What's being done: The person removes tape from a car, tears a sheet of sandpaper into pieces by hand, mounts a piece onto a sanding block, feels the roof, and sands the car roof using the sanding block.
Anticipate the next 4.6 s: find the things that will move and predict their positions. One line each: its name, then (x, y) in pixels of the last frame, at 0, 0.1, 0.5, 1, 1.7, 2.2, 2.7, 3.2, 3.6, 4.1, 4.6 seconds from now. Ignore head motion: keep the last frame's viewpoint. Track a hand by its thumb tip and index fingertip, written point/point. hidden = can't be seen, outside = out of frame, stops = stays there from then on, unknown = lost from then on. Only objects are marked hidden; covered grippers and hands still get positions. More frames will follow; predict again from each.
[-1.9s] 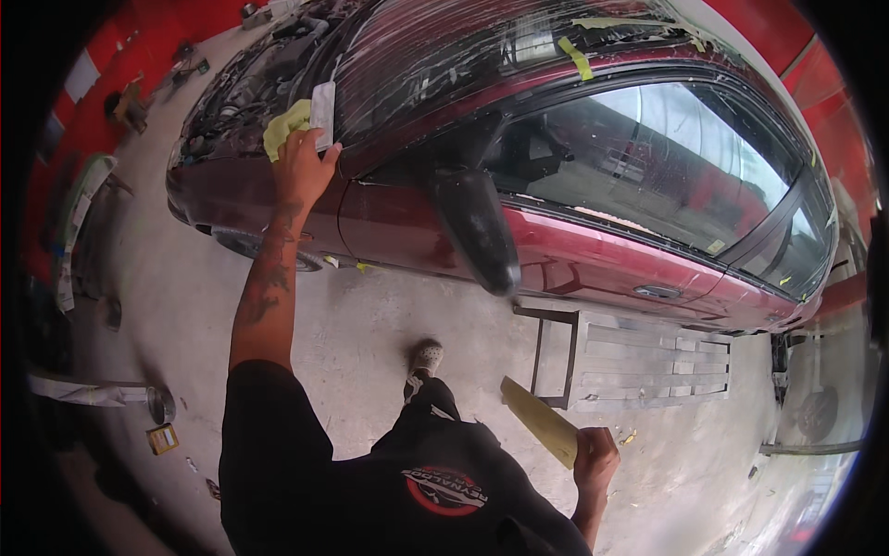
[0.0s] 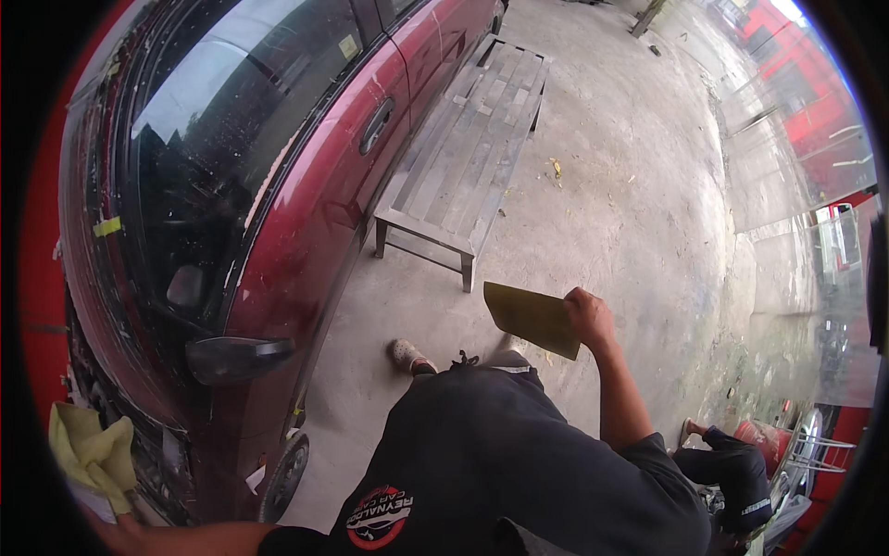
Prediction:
large yellow-brown sandpaper sheet: (532, 318) (561, 323) (642, 317) (606, 157) (659, 65) outside outside hidden outside outside outside
gray rectangular sanding block: hidden hidden (269, 190) (442, 70) hidden hidden hidden hidden hidden hidden hidden
yellow cloth: hidden hidden (380, 234) (474, 118) hidden hidden outside hidden hidden hidden hidden
right hand: (567, 307)/(568, 305) (596, 314)/(597, 313) (670, 317)/(670, 319) (640, 145)/(641, 149) (682, 49)/(685, 56) outside outside unknown

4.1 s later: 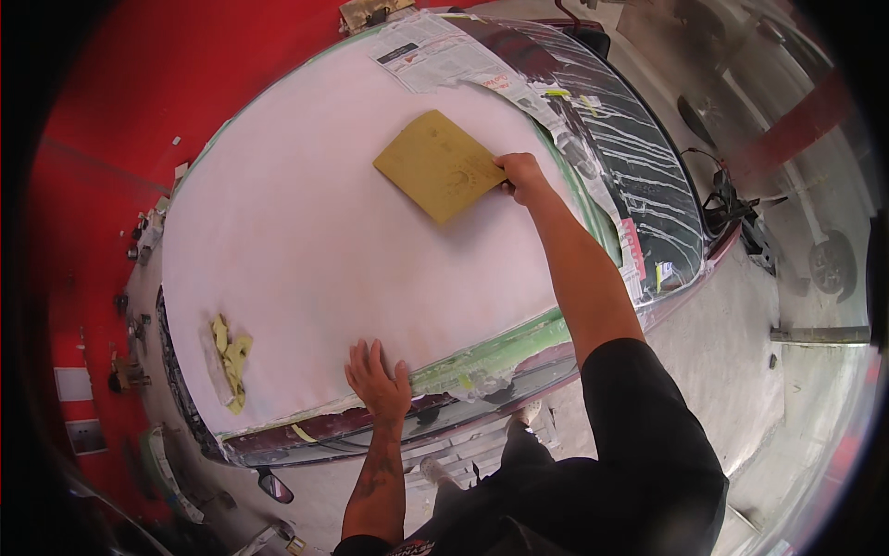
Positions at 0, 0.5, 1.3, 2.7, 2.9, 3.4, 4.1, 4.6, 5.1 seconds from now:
large yellow-brown sandpaper sheet: (439, 167) (542, 64) (595, 66) (430, 549) (419, 554) (434, 555) outside outside outside
right hand: (498, 157)/(498, 164) (579, 102)/(575, 98) (618, 107)/(615, 107) (439, 543)/(436, 544) (425, 547)/(423, 548) (434, 548)/(435, 549) outside outside outside

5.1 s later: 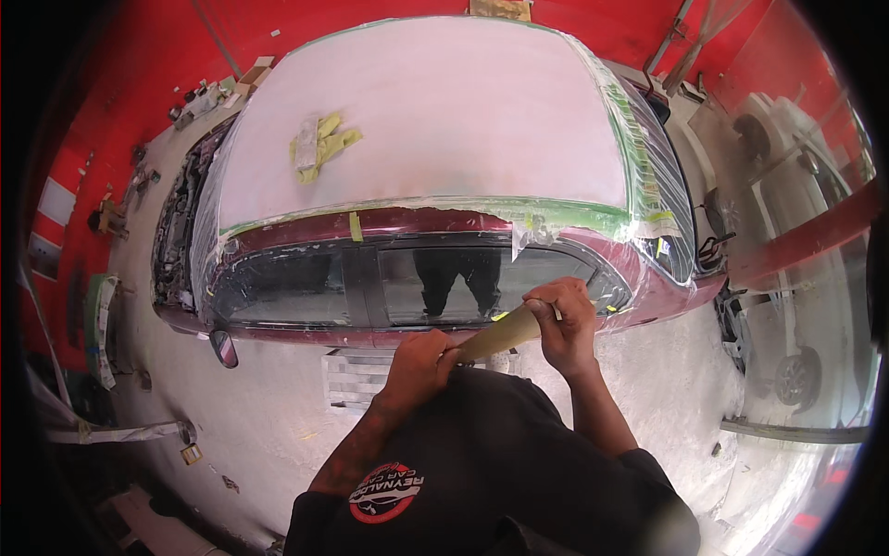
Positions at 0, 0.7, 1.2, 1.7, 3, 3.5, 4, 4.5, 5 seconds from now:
large yellow-brown sandpaper sheet: (500, 335) (487, 343) (479, 345) (473, 310) (456, 326) (495, 316) (458, 344) (468, 335) (462, 333)
left hand: (456, 355)/(450, 353) (433, 360)/(423, 360) (430, 364)/(422, 360) (452, 309)/(449, 316) (477, 298)/(474, 292) (457, 264)/(472, 270) (376, 309)/(385, 302) (348, 325)/(358, 309) (351, 356)/(362, 328)
right hand: (533, 298)/(535, 299) (507, 301)/(514, 305) (497, 314)/(506, 314) (483, 302)/(482, 271) (486, 299)/(492, 292) (497, 235)/(499, 246) (501, 252)/(501, 262) (507, 246)/(507, 258) (528, 269)/(502, 260)

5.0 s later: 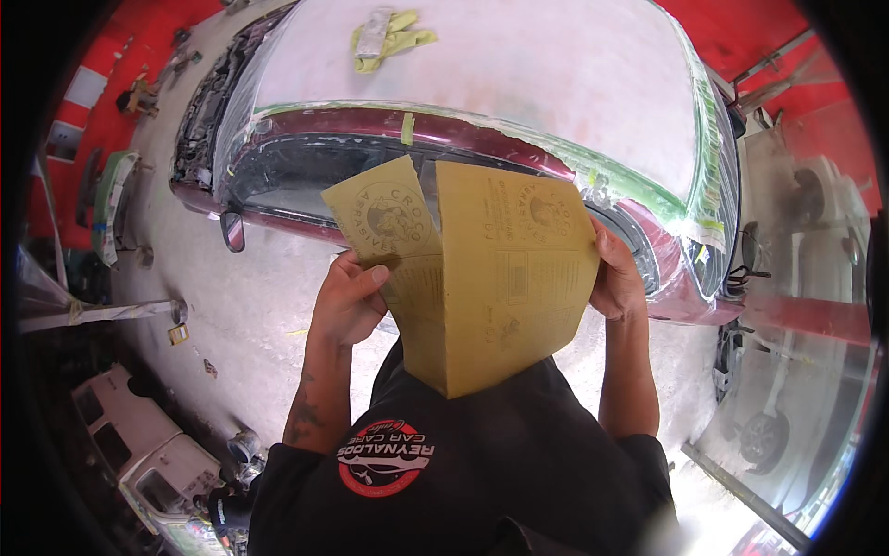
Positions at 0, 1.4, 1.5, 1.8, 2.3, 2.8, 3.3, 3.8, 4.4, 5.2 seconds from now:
large yellow-brown sandpaper sheet: (511, 275) (618, 251) (614, 247) (494, 213) (482, 212) (471, 211) (466, 214) (466, 213) (475, 213) (499, 191)
small yellow-brown sandpaper piece: (396, 247) (288, 208) (306, 239) (427, 313) (470, 321) (467, 310) (463, 318) (469, 319) (476, 320) (477, 299)
left hand: (379, 270)/(397, 240) (303, 270)/(304, 233) (303, 262)/(319, 235) (429, 249)/(431, 197) (473, 261)/(479, 235) (464, 245)/(470, 236) (459, 250)/(467, 238) unknown
right hand: (600, 230)/(569, 210) (649, 260)/(664, 235) (646, 257)/(661, 233) (528, 269)/(528, 234) (506, 248)/(508, 233) (514, 240)/(513, 234) (506, 246)/(507, 243) (507, 249)/(507, 243) (515, 244)/(516, 242) (537, 217)/(538, 213)

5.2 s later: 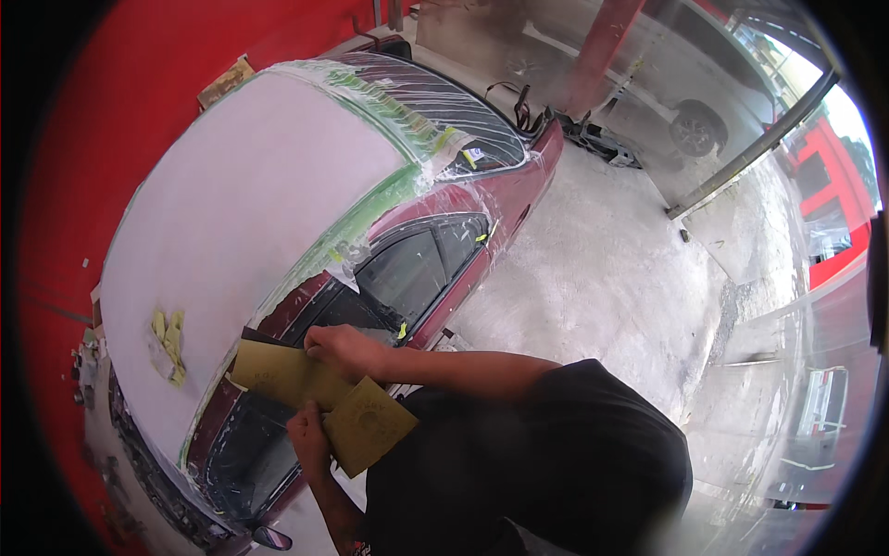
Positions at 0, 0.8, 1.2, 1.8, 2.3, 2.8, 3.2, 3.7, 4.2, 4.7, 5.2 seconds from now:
large yellow-brown sandpaper sheet: (285, 371) (308, 339) (302, 336) (307, 357) (289, 367) (265, 407) (257, 442) (265, 475) (297, 485) (329, 463) (327, 460)
small yellow-brown sandpaper piece: (367, 425) (371, 419) (387, 410) (395, 409) (401, 399) (383, 417) (358, 462) (341, 484) (358, 505) (370, 478) (369, 476)
left hand: (305, 401)/(321, 414) (340, 372)/(340, 363) (359, 379)/(353, 362) (364, 391)/(372, 398) (367, 403)/(374, 410) (348, 429)/(362, 429) (324, 481)/(338, 470) (300, 505)/(302, 498) (312, 511)/(312, 512) (333, 478)/(326, 473) (332, 475)/(329, 474)
right hand: (313, 355)/(314, 350) (334, 319)/(332, 314) (334, 323)/(335, 321) (318, 335)/(319, 336) (297, 343)/(298, 349) (265, 385)/(268, 383) (258, 424)/(263, 422) (278, 447)/(281, 438) (241, 441)/(225, 439) (322, 461)/(319, 461) (315, 456)/(313, 457)

